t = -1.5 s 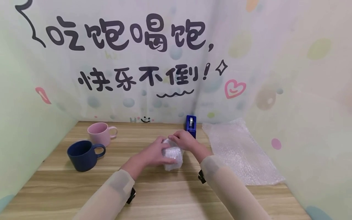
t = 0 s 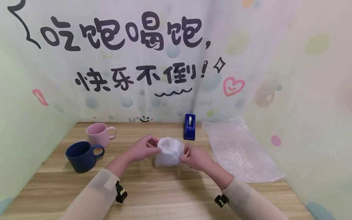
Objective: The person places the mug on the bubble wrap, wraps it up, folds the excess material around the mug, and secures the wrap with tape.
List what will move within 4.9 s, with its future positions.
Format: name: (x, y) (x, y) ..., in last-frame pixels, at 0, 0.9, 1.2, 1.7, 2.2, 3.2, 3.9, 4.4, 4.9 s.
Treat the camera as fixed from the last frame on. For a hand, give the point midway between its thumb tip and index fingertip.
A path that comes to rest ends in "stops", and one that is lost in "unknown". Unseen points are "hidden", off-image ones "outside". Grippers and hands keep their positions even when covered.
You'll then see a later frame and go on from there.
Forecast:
white bubble-wrapped mug bundle: (169, 152) (171, 129) (172, 122) (172, 120) (171, 124) stops
clear bubble wrap sheet: (241, 151) (241, 151) (241, 151) (241, 151) (241, 151) (242, 151) (202, 136) (159, 171) (165, 169)
left hand: (160, 146) (162, 131) (164, 126) (165, 125) (159, 136) (143, 160) (140, 148) (144, 162) (147, 167)
right hand: (182, 158) (179, 133) (176, 129) (176, 127) (195, 137) (227, 149) (196, 152) (186, 180) (190, 169)

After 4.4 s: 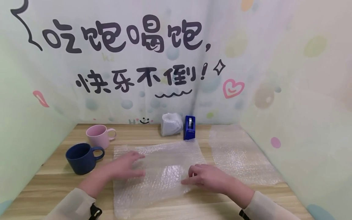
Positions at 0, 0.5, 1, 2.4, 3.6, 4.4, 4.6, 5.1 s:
dark blue mug: (81, 159) (81, 159) (81, 159) (81, 158) (168, 147) (170, 150) stops
clear bubble wrap sheet: (159, 172) (166, 170) stops
left hand: (145, 163) (147, 169) (139, 159) (79, 153) (167, 143) (171, 146) stops
right hand: (186, 182) (191, 170) (190, 171) unknown

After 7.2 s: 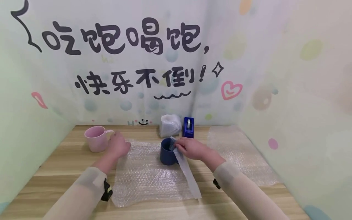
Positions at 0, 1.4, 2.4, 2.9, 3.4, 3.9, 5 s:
clear bubble wrap sheet: (159, 171) (168, 172) (171, 171) (175, 171) (174, 173) (175, 167) (168, 153)
left hand: (126, 139) (168, 146) (166, 150) (163, 152) (164, 152) (165, 153) (161, 144)
right hand: (175, 147) (176, 147) (172, 148) (170, 146) (167, 158) (169, 192) (165, 138)

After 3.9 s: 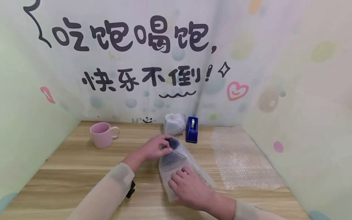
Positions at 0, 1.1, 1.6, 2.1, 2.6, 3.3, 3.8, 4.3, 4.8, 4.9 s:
clear bubble wrap sheet: (179, 166) (172, 151) (170, 153) (173, 155) (175, 154) (177, 158) (174, 159) (174, 155) stops
left hand: (169, 151) (165, 143) (166, 143) (168, 151) (169, 152) (165, 148) (172, 147) (171, 147) (172, 149) (174, 151)
right hand: (173, 191) (170, 137) (170, 152) (169, 153) unknown

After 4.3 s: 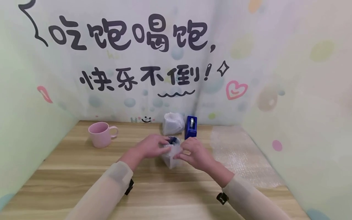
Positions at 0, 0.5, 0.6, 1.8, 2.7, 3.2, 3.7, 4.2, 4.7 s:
left hand: (170, 147) (171, 149) (173, 151) (173, 146) (172, 154) stops
right hand: (176, 157) (173, 141) (172, 141) (173, 152) (173, 152) (174, 152) (194, 131) (192, 129) (195, 126)

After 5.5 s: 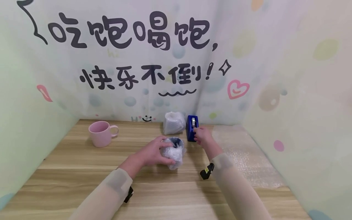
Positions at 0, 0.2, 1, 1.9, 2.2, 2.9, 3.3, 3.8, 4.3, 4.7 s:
strip of clear tape: hidden hidden hidden hidden hidden hidden (192, 138) (192, 141) (193, 135) (184, 137)
left hand: (174, 153) (174, 153) (174, 153) (174, 153) (174, 153) (174, 153) (173, 153) (173, 149) (173, 148) (172, 146)
right hand: (193, 130) (194, 131) (197, 137) (194, 160) unknown

